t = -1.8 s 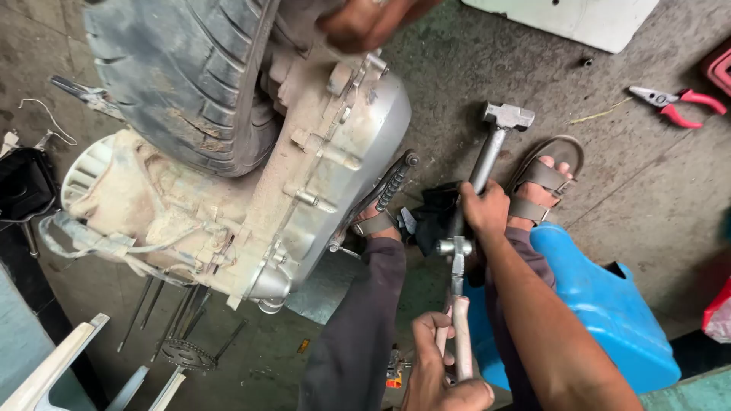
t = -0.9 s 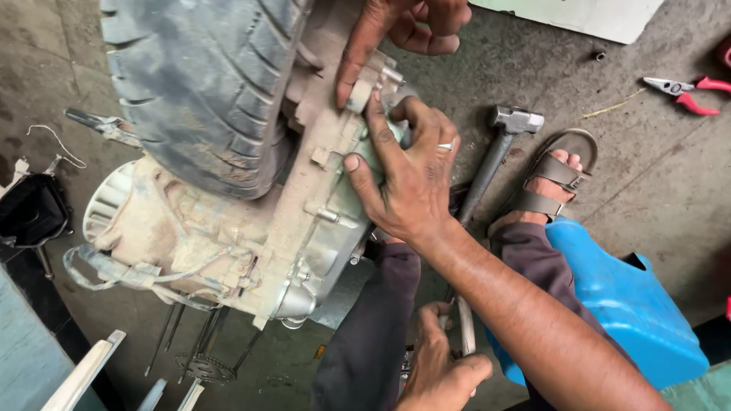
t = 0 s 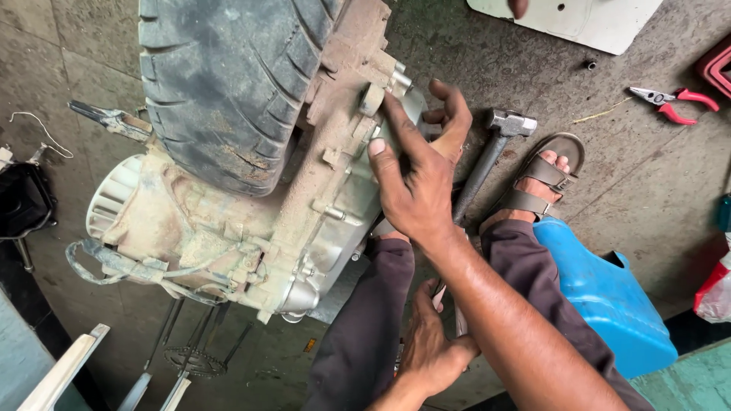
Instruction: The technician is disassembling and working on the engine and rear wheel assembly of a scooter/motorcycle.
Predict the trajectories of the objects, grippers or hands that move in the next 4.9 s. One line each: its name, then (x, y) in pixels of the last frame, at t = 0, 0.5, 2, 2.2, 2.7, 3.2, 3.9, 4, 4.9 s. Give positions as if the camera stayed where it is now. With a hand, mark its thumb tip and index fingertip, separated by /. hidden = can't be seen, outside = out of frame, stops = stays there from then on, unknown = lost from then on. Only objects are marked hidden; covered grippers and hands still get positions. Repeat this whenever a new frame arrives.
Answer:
steel hammer: (491, 154) (491, 154) (491, 154) (491, 154) (492, 159) (508, 141) (508, 141) (508, 141) (501, 158)
pliers with pale pink handles: (450, 303) (469, 280) (371, 184) (366, 178) (367, 177) stops
small steel socket: (467, 235) (472, 220) (394, 105) (395, 108) stops
left hand: (482, 340)/(428, 280) (480, 353)/(451, 262) (385, 262)/(364, 219) (369, 259)/(354, 212) (363, 262)/(333, 177) (367, 260)/(345, 183) (382, 276)/(345, 180) (376, 276)/(346, 175) (362, 273)/(326, 168)
right hand: (380, 146)/(389, 101) (500, 205)/(478, 184) (394, 115)/(413, 84) (392, 114)/(407, 90) (484, 191)/(505, 188) (397, 134)/(412, 101) (400, 124)/(416, 107) (398, 126)/(414, 107) (475, 173)/(502, 171)

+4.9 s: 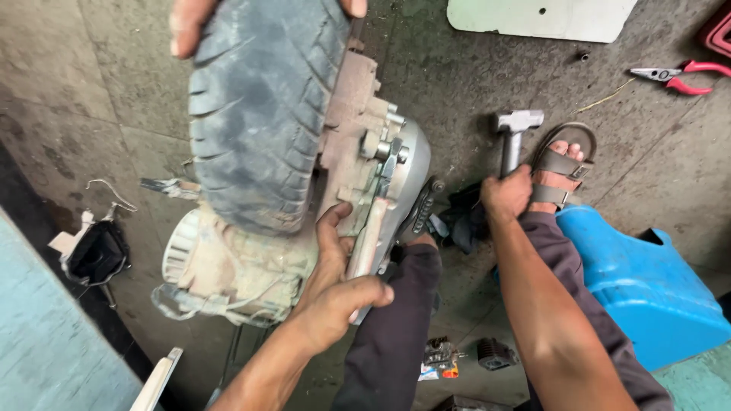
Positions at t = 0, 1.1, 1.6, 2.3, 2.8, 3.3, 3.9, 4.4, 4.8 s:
steel hammer: (511, 154) (411, 250) (418, 251) (491, 252) (442, 245) (496, 258) (460, 253) (446, 261) (449, 272)
pliers with pale pink handles: (378, 205) (374, 207) (367, 208) (359, 202) (368, 205) stops
small steel socket: (392, 152) (385, 149) (380, 151) (369, 152) (377, 154) stops
left hand: (380, 290)/(342, 204) (374, 282)/(349, 211) (367, 282)/(337, 208) (364, 279)/(325, 217) (371, 276)/(341, 216) (374, 277)/(335, 217) (374, 274)/(336, 213) (375, 280)/(339, 221) (373, 276)/(343, 221)
right hand: (487, 172)/(513, 166) (456, 229)/(406, 245) (475, 229)/(422, 247) (525, 228)/(472, 251) (478, 218)/(424, 236) (542, 244)/(480, 251) (507, 233)/(434, 254) (491, 240)/(422, 267) (488, 254)/(435, 266)

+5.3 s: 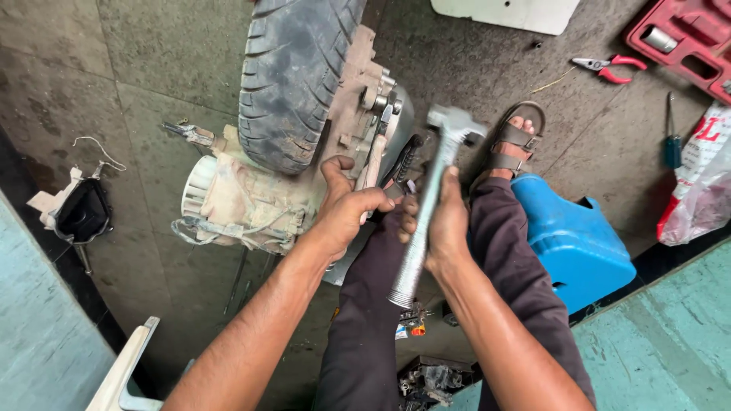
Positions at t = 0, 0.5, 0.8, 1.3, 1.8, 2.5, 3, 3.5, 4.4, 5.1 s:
steel hammer: (432, 190) (442, 205) (496, 214) hidden hidden (524, 93) stops
pliers with pale pink handles: (377, 146) (375, 149) (375, 158) hidden hidden (435, 223) (444, 198) (422, 201) (376, 144) (378, 142)
small steel socket: (387, 104) (384, 107) hidden hidden hidden (421, 180) (432, 153) (410, 156) (382, 104) (384, 105)
right hand: (456, 167)/(418, 186) (469, 182)/(432, 203) (479, 202)/(477, 219) unknown

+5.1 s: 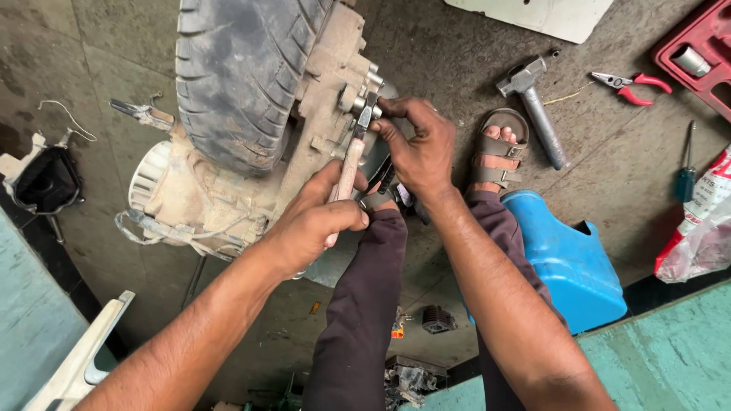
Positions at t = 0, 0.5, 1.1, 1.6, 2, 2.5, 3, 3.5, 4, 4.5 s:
steel hammer: (535, 108) (535, 108) (535, 108) (535, 108) (535, 108) (535, 107) (444, 206) (449, 224) (418, 216) (429, 213)
pliers with pale pink handles: (354, 151) (360, 144) (353, 140) (350, 142) (354, 137) (353, 146) (341, 152) (341, 148) stops
small steel socket: (367, 107) (369, 107) (369, 104) (370, 102) (370, 100) (368, 105) (349, 117) (349, 112) stops
left hand: (358, 214)/(362, 191) (367, 188)/(362, 181) (362, 166)/(340, 157) (353, 198)/(331, 147) (348, 193)/(326, 146) (346, 204)/(325, 154) (341, 199)/(322, 157) (338, 200)/(315, 155) stops
right hand: (374, 123)/(387, 109) (374, 121)/(388, 108) (353, 150)/(348, 97) (360, 138)/(350, 100) (524, 121)/(559, 87) (529, 136)/(552, 121) (466, 189)/(427, 198) (469, 213)/(435, 209) (435, 202)/(407, 207) (443, 196)/(414, 200)

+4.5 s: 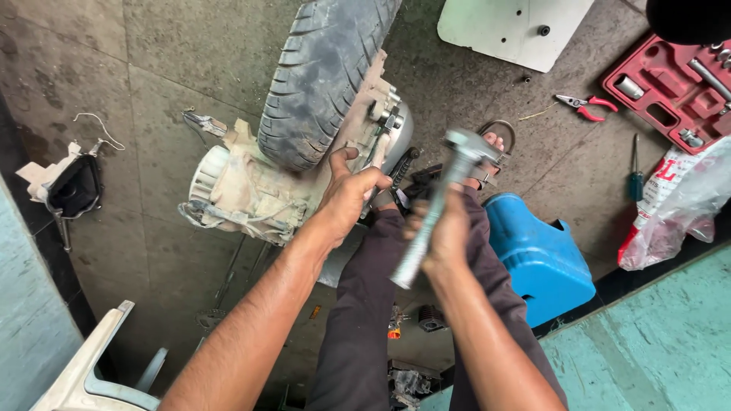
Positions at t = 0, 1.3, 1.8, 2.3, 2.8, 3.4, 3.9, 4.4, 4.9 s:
steel hammer: (441, 199) (415, 204) (413, 187) (448, 201) (471, 203) (487, 175) (513, 128) stops
pliers with pale pink handles: (382, 145) (380, 148) (377, 140) (383, 146) (384, 140) (414, 165) (453, 216) (449, 212) (460, 183)
small steel socket: (391, 120) (390, 124) (387, 113) (387, 122) (387, 116) (409, 128) (449, 179) (455, 178) (459, 151)
left hand: (382, 179)/(356, 152) (380, 178)/(356, 154) (380, 178)/(357, 154) (380, 177)/(356, 155) (387, 178)/(356, 151) (423, 216)/(382, 169) (461, 261)/(420, 207) (453, 255)/(418, 205) (458, 227)/(434, 180)
right hand: (454, 184)/(431, 188) (451, 186)/(419, 204) (424, 174)/(396, 193) (465, 189)/(435, 203) (490, 195)/(456, 208) (469, 171)/(475, 176) (515, 146)/(521, 131) (478, 150)/(469, 155) (462, 145)/(461, 152)

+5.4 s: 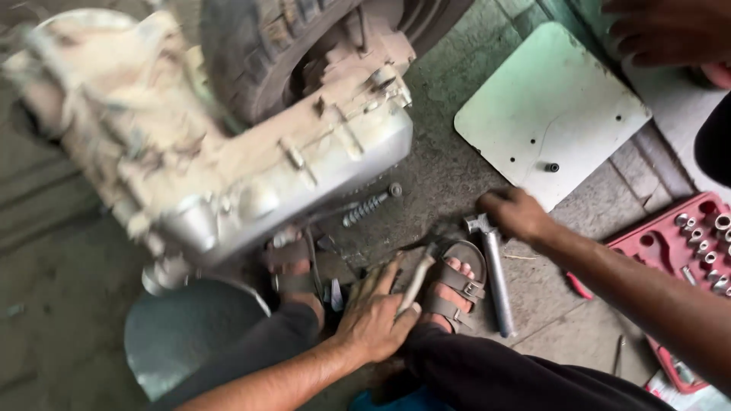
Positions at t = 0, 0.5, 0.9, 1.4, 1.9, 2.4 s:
pliers with pale pink handles: (418, 272) (397, 243) (398, 247) stops
small steel socket: (482, 205) (517, 172) (481, 183) (485, 190) (487, 187) (488, 234)
left hand: (415, 309)/(405, 305) (415, 285)/(402, 282) (447, 221)/(439, 212) (407, 77)/(379, 58) (394, 79)/(375, 68) (387, 285)/(378, 233)
right hand: (482, 200)/(477, 212) (506, 177)/(511, 170) (474, 187)/(481, 175) (475, 193)/(481, 180) (476, 193)/(483, 180) (564, 262)/(572, 242)

